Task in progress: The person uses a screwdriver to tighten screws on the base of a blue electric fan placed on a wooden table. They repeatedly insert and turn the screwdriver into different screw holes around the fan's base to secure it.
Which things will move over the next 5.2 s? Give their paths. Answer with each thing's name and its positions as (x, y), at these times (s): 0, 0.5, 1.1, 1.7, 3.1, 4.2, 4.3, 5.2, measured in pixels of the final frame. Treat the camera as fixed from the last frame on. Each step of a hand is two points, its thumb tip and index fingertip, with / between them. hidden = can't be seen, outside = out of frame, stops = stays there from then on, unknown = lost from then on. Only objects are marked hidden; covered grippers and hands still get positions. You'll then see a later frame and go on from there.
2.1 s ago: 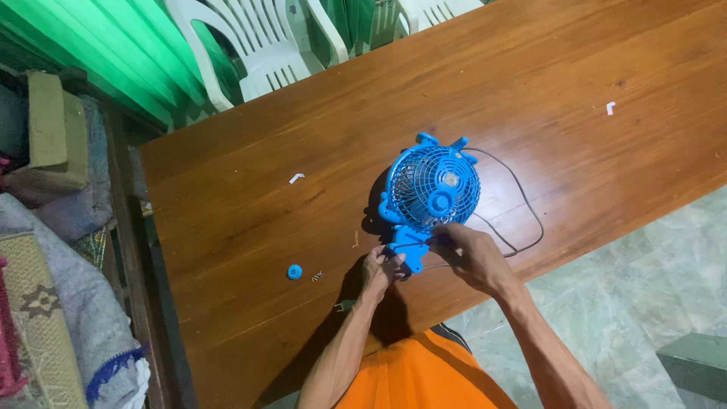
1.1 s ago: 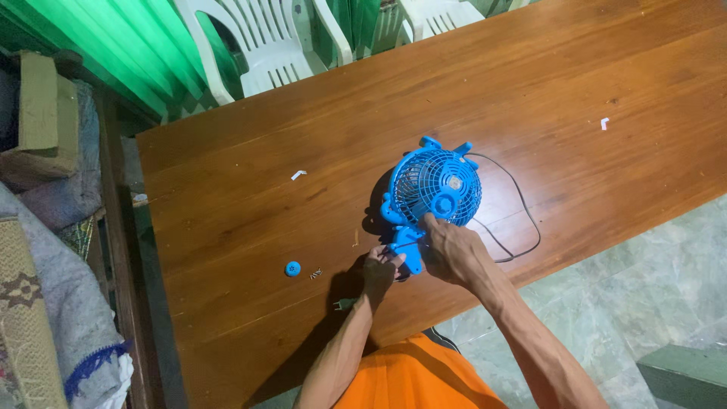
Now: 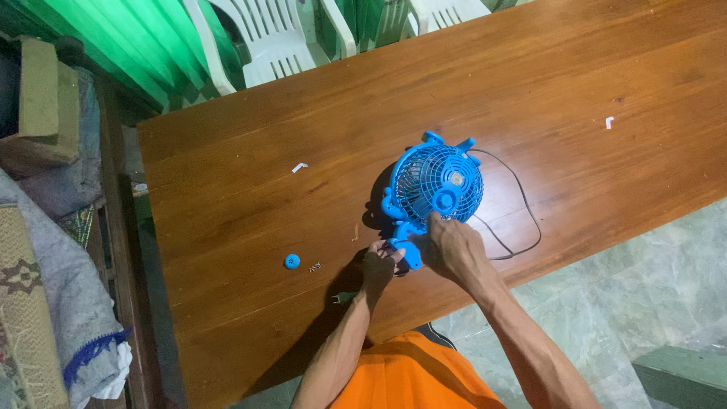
left hand: (401, 251)/(389, 241) (401, 252)/(387, 243) (402, 252)/(388, 243) (402, 252)/(387, 241) (401, 252)/(389, 242) (401, 252)/(389, 243) (400, 253)/(387, 244) (307, 273)/(304, 270)
right hand: (415, 239)/(438, 236) (422, 236)/(441, 240) (426, 237)/(433, 233) (419, 237)/(432, 233) (423, 242)/(435, 238) (423, 243)/(434, 245) (424, 242)/(434, 248) (451, 256)/(444, 252)

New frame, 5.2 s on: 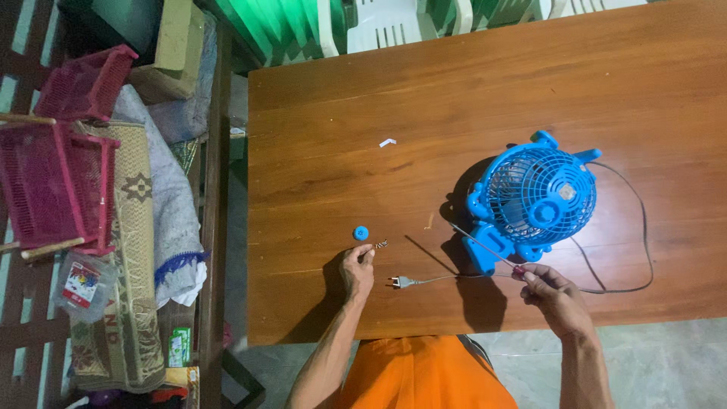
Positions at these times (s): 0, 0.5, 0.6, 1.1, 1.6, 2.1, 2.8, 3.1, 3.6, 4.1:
screwdriver with dark red handle: (502, 259) (490, 264) (488, 264) (485, 273) (514, 281) (536, 293) (529, 294) (529, 296) (529, 296) (541, 298)
small metal screw: hidden hidden hidden hidden (423, 255) (461, 261) (463, 267) (461, 270) (460, 270) (469, 284)
left hand: (372, 249)/(369, 245) (379, 249)/(378, 246) (378, 250)/(377, 246) (375, 253)/(374, 253) (418, 252)/(419, 248) (455, 258)/(456, 264) (458, 262)/(460, 266) (455, 263)/(456, 268) (456, 265)/(456, 263) (466, 280)/(464, 277)
right hand: (530, 275)/(522, 269) (517, 280)/(510, 274) (514, 280)/(507, 275) (509, 287)/(503, 282) (535, 292)/(529, 286) (576, 299)/(562, 301) (566, 298)/(553, 303) (563, 303)/(549, 302) (555, 313)/(549, 302) (568, 304)/(566, 300)

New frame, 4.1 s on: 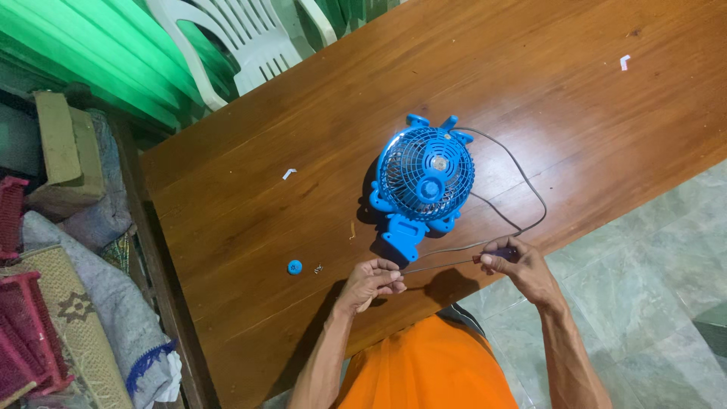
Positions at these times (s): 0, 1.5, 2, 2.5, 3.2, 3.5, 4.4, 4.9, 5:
screwdriver with dark red handle: (461, 261) (510, 225) (534, 195) (532, 188) (519, 178) (518, 177) (519, 175) (511, 178) (511, 179)
blue electric fan: (425, 180) (426, 180) (436, 177) stops
left hand: (396, 272)/(396, 269) (428, 239)/(432, 238) (469, 244)/(468, 225) (469, 247)/(466, 227) (460, 253)/(458, 245) (464, 251)/(471, 222) (456, 232)/(450, 220) (422, 181)/(379, 168) (430, 180)/(394, 164)
right hand: (482, 257)/(484, 253) (543, 218)/(550, 202) (552, 193)/(565, 182) (544, 187)/(555, 176) (506, 179)/(535, 177) (507, 177)/(530, 173) (514, 170)/(536, 167) (507, 176)/(530, 170) (509, 177)/(524, 169)

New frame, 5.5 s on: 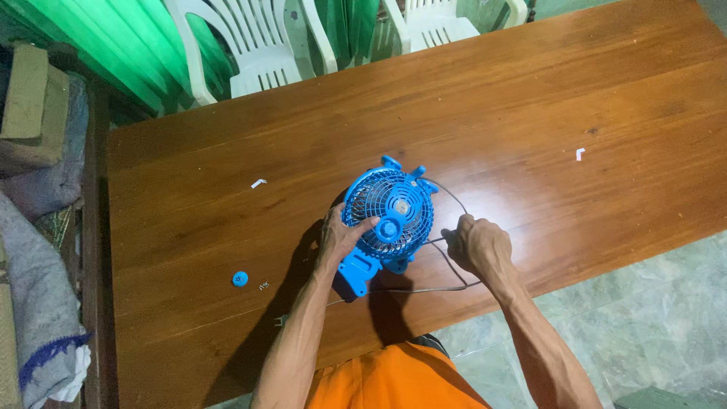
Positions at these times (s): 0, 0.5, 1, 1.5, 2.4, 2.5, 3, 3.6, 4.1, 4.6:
screwdriver with dark red handle: (449, 236) (448, 236) (448, 236) (447, 236) (444, 235) (445, 234) (460, 227) (358, 280) (372, 294) (366, 294)
left hand: (377, 222)/(343, 203) (377, 221)/(342, 204) (377, 220)/(341, 205) (375, 220)/(343, 206) (374, 220)/(338, 206) (365, 217)/(334, 205) (259, 288)/(258, 285) (270, 293)/(264, 288) (279, 283)/(277, 280) (279, 283)/(275, 284)
right hand: (446, 234)/(467, 237) (444, 233)/(466, 230) (446, 233)/(460, 230) (443, 235)/(456, 232) (446, 232)/(459, 231) (444, 235)/(458, 234) (468, 223)/(471, 226) (386, 277)/(379, 280) (399, 299)/(391, 300) (392, 299)/(383, 301)

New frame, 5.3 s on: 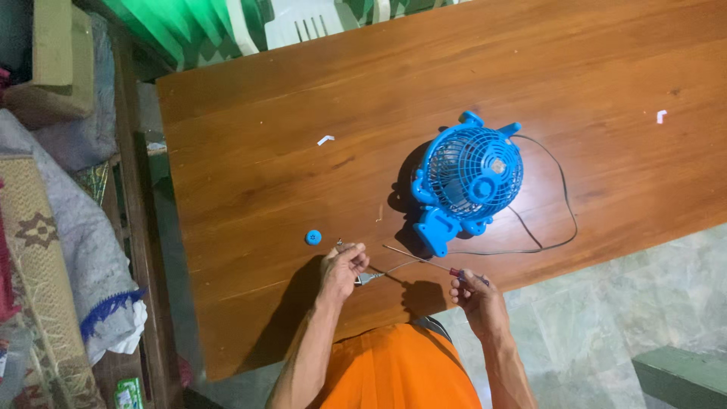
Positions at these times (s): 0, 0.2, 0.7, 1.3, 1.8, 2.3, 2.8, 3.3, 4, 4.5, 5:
screwdriver with dark red handle: (438, 266) (451, 271) (468, 274) (478, 275) (480, 278) (490, 272) (501, 270) (496, 266) (476, 253) (481, 254) (482, 260)
small metal screw: hidden (388, 243) (409, 249) (415, 257) (413, 271) (418, 268) (446, 258) hidden hidden hidden hidden
left hand: (358, 246)/(353, 245) (380, 248)/(382, 242) (401, 245)/(405, 250) (408, 254)/(411, 258) (411, 266)/(412, 271) (412, 264)/(415, 268) (414, 256)/(425, 268) (423, 253)/(411, 253) (430, 247)/(417, 239) (436, 247)/(422, 238) (439, 247)/(425, 238)
right hand: (471, 272)/(462, 273) (483, 281)/(474, 278) (500, 284)/(492, 281) (506, 280)/(499, 278) (506, 285)/(500, 278) (513, 277)/(508, 272) (525, 277)/(522, 272) (516, 273)/(517, 266) (481, 260)/(481, 251) (479, 257)/(491, 247) (481, 258)/(506, 269)

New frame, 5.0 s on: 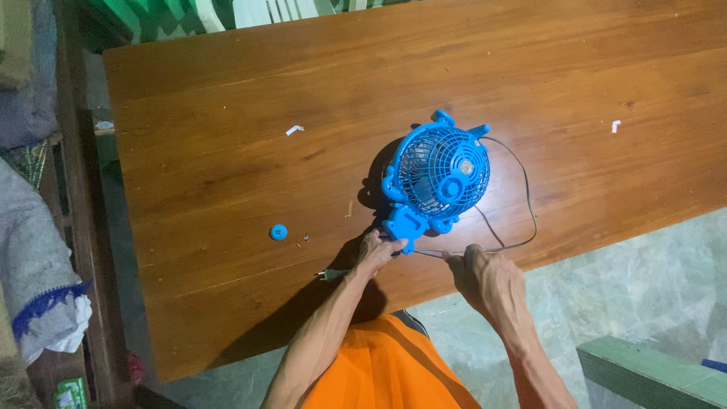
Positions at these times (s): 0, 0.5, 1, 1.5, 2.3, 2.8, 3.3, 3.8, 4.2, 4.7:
right hand: (449, 256)/(471, 267) (447, 257)/(464, 253) (445, 256)/(463, 254) (445, 260)/(465, 268) (449, 254)/(465, 267) (446, 257)/(459, 253) (449, 255)/(464, 264) stops

